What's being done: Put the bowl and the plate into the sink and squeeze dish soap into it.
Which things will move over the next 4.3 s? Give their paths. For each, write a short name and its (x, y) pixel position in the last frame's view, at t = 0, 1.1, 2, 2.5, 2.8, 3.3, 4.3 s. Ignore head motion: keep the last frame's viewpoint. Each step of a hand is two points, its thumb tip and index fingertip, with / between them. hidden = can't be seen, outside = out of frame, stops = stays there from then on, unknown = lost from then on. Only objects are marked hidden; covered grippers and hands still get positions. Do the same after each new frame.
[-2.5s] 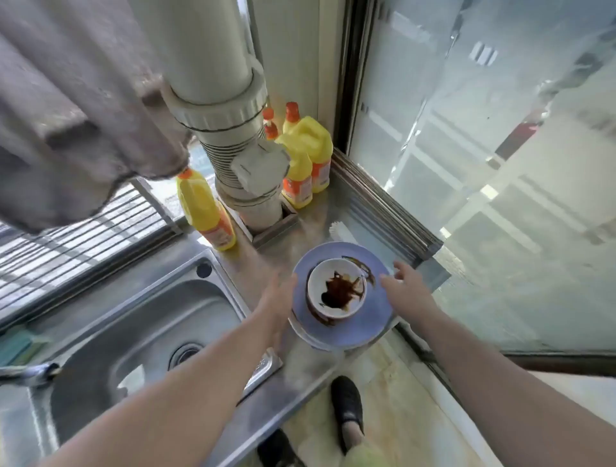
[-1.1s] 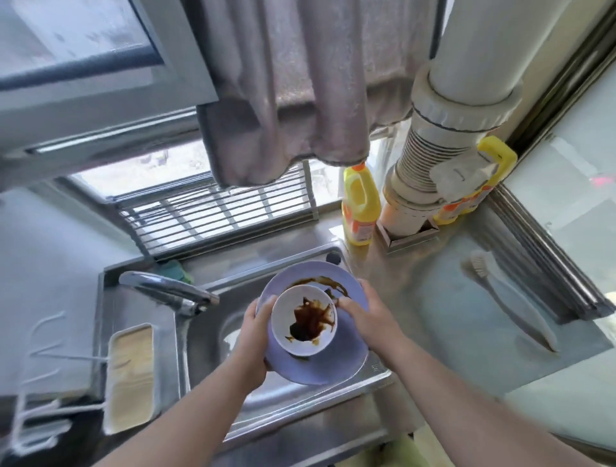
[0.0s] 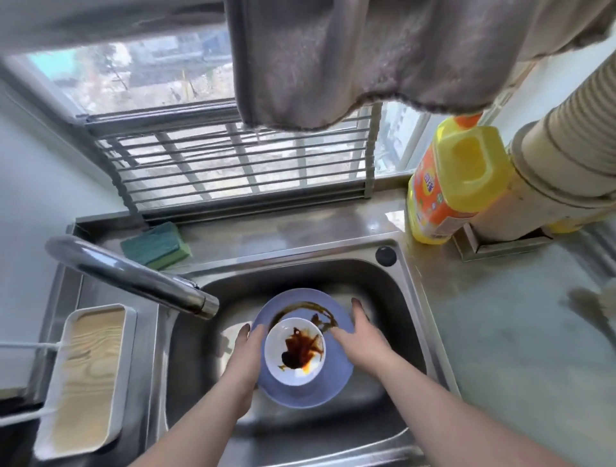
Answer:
yellow dish soap pump bottle: (454, 183) (459, 286) (425, 372) (372, 387) (325, 400) (259, 426) (216, 446)
left hand: (262, 319)/(257, 322) (434, 288)/(520, 297) (418, 177)/(385, 154) (391, 386)/(357, 370) outside/(346, 399) (258, 460)/(261, 430) outside
right hand: (328, 325)/(353, 294) (514, 196)/(505, 243) (527, 335)/(487, 356) outside/(362, 417) (338, 385)/(316, 395) (337, 349)/(339, 354) (313, 368)/(316, 413)

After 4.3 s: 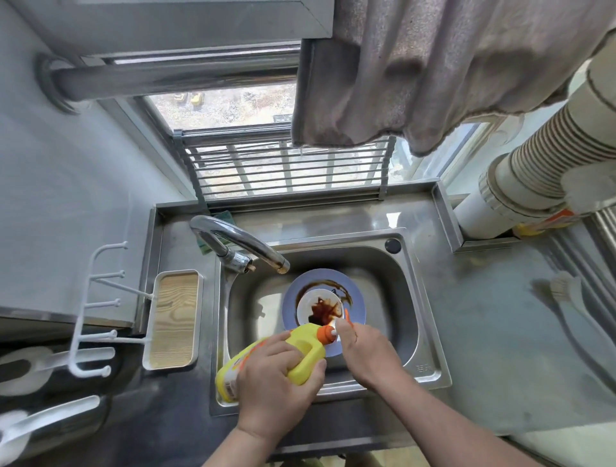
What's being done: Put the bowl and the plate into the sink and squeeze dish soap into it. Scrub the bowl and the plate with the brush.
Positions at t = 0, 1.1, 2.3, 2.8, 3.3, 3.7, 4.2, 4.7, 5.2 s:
yellow dish soap pump bottle: (274, 361) (268, 364) (454, 275) (454, 208) stops
white dish brush: (587, 318) (587, 318) (587, 318) (587, 318) (587, 318) (521, 306) (358, 307) (358, 314) (354, 306)
left hand: (323, 365)/(301, 383) (320, 374)/(296, 392) (484, 267)/(484, 255) (426, 281)/(435, 267) (429, 303)/(437, 298) (441, 306)/(448, 300) (304, 332)/(308, 319) (307, 316)/(301, 311) (300, 316)/(292, 309)
right hand: (341, 314)/(341, 345) (336, 322)/(335, 355) (434, 298)/(461, 262) (450, 213)/(478, 197) (580, 307)/(579, 287) (538, 324)/(522, 312) (377, 317)/(368, 324) (375, 322)/(369, 333) (374, 314)/(365, 321)

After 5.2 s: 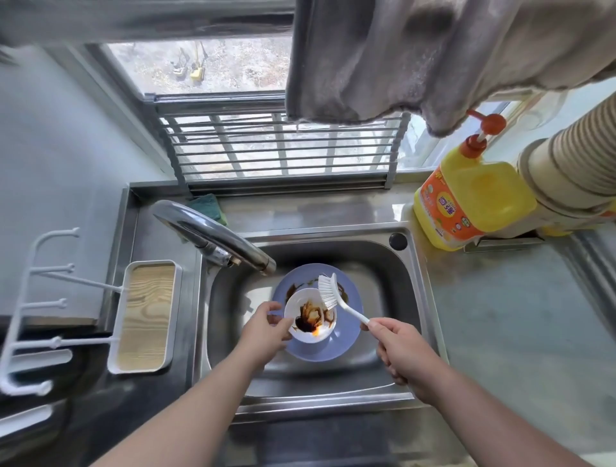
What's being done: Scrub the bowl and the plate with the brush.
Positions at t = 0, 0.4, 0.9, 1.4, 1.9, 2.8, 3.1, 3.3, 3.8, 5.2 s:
white dish brush: (350, 310) (319, 303) (311, 315) (311, 313) (307, 320) (312, 322) (319, 334) (310, 320) (324, 324) (367, 338)
left hand: (290, 316)/(281, 308) (234, 258)/(245, 271) (242, 258)/(239, 257) (242, 259)/(240, 259) (243, 261)/(238, 258) (243, 260)/(237, 258) (242, 263)/(238, 257) (243, 262)/(240, 256) (241, 267)/(241, 257) (290, 327)/(286, 316)
right hand: (374, 320)/(362, 327) (338, 314)/(327, 324) (327, 323)/(316, 340) (327, 323)/(315, 340) (323, 328)/(311, 345) (327, 332)/(315, 349) (333, 344)/(322, 361) (324, 331)/(312, 347) (337, 333)/(326, 350) (385, 353)/(375, 366)

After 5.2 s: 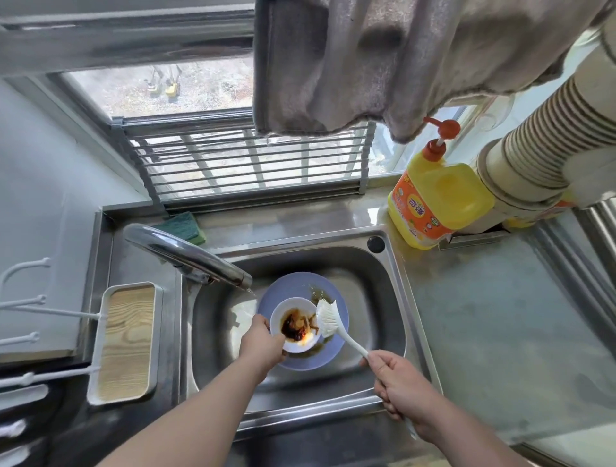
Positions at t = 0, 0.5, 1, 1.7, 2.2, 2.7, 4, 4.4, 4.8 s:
small white bowl: (296, 324) (303, 310) (304, 317) (294, 318) (292, 328) (303, 333) (292, 341) (297, 307) (296, 311)
white dish brush: (352, 342) (346, 317) (331, 312) (317, 322) (321, 333) (332, 329) (314, 342) (316, 331) (321, 335)
left hand: (277, 338)/(273, 327) (294, 329)/(284, 305) (286, 324)/(285, 313) (280, 323)/(280, 313) (276, 320)/(274, 315) (293, 332)/(287, 316) (275, 319)/(296, 329) (300, 321)/(275, 302) (288, 309)/(283, 289)
right hand: (370, 355)/(362, 369) (369, 323)/(363, 329) (349, 317)/(324, 307) (326, 323)/(316, 317) (352, 351)/(326, 335) (370, 349)/(337, 333) (340, 348)/(316, 335) (338, 339)/(326, 333) (339, 342)/(324, 330)

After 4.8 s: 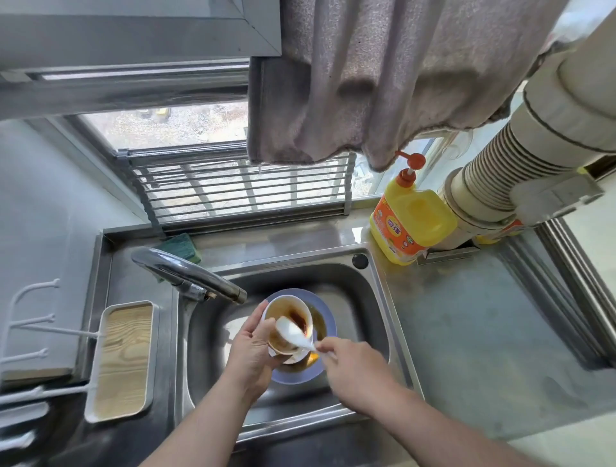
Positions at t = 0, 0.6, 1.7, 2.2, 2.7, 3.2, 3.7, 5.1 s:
small white bowl: (287, 324) (281, 327) (294, 344) (290, 340) (291, 343) (287, 343) (281, 340) (292, 330)
white dish brush: (310, 346) (303, 353) (321, 343) (309, 350) (316, 347) (318, 343) (317, 348) (304, 356)
left hand: (279, 323)/(274, 304) (279, 332)/(264, 319) (284, 327)/(294, 327) (267, 322)/(277, 323) (265, 323)/(283, 328) (268, 316)/(285, 332) (261, 312)/(274, 320) (267, 315)/(281, 308)
right hand: (326, 351)/(313, 341) (320, 359)/(308, 352) (347, 357)/(322, 341) (319, 357)/(311, 347) (329, 352)/(318, 341) (350, 364)/(322, 349) (337, 358)/(322, 346) (324, 365)/(312, 361)

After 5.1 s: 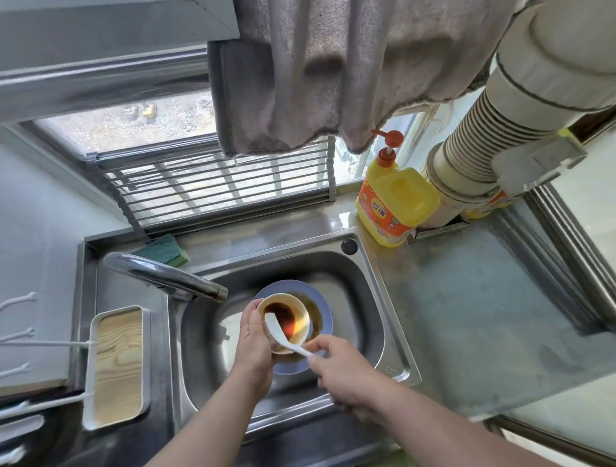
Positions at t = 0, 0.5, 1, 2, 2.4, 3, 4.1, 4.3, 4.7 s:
blue plate: (292, 326) (292, 326) (292, 326) (292, 326) (292, 326) (292, 326) (296, 324) (306, 320) (305, 319)
small white bowl: (283, 323) (280, 328) (282, 340) (281, 329) (281, 323) (237, 333) (229, 326) stops
small white bowl: (288, 324) (288, 324) (288, 324) (288, 324) (288, 324) (288, 324) (288, 326) (297, 322) (304, 324)
white dish brush: (295, 348) (307, 346) (299, 361) (306, 353) (340, 336) (333, 335) (329, 328) (337, 329) (335, 329)
left hand: (256, 310)/(270, 301) (262, 303)/(274, 301) (259, 322)/(273, 326) (279, 311)/(272, 302) (294, 330)/(283, 299) (229, 326)/(213, 324) (251, 331)/(281, 338) (269, 331)/(277, 340) (286, 333)/(283, 325)
right hand: (316, 354)/(304, 351) (334, 358)/(311, 347) (321, 365)/(303, 356) (320, 358)/(307, 356) (357, 346)/(341, 335) (348, 346)/(337, 340) (344, 336)/(332, 330) (349, 336)/(337, 330) (350, 336)/(339, 324)

